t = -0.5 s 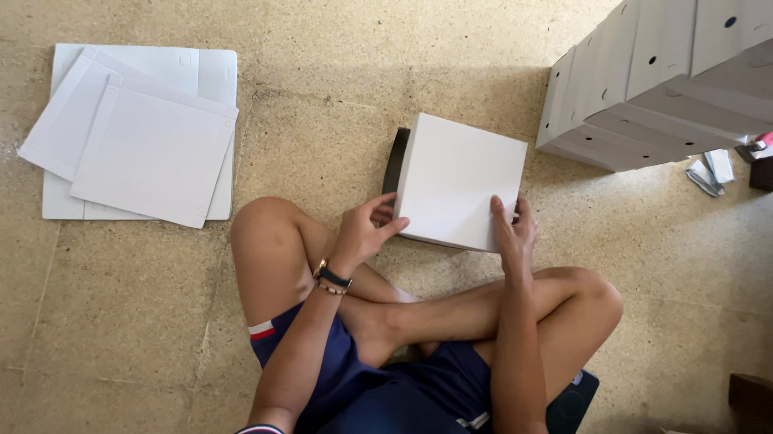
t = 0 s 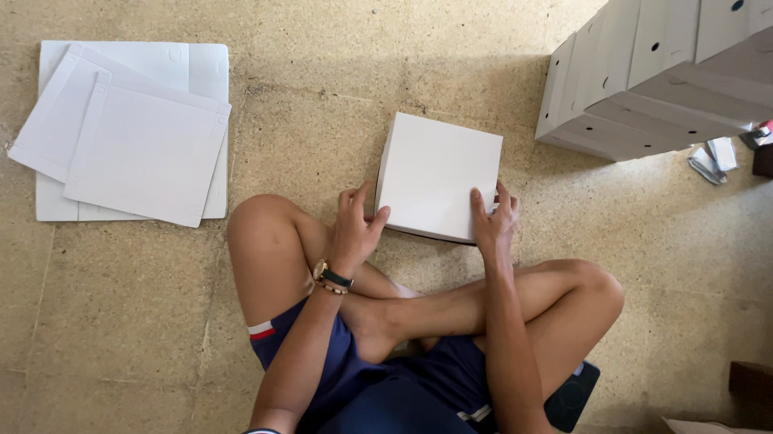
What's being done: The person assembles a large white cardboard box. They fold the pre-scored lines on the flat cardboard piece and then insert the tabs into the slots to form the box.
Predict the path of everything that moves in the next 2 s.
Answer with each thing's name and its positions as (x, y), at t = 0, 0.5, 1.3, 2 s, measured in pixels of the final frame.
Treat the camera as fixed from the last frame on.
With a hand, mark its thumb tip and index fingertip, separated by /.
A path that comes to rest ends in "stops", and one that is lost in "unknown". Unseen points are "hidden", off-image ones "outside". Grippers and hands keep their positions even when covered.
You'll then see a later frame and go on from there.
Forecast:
left hand: (386, 208)/(368, 184) (389, 210)/(375, 198) (392, 208)/(376, 192) (388, 207)/(374, 192)
right hand: (475, 193)/(496, 185) (468, 221)/(485, 203) (479, 215)/(487, 217) (488, 213)/(489, 213)

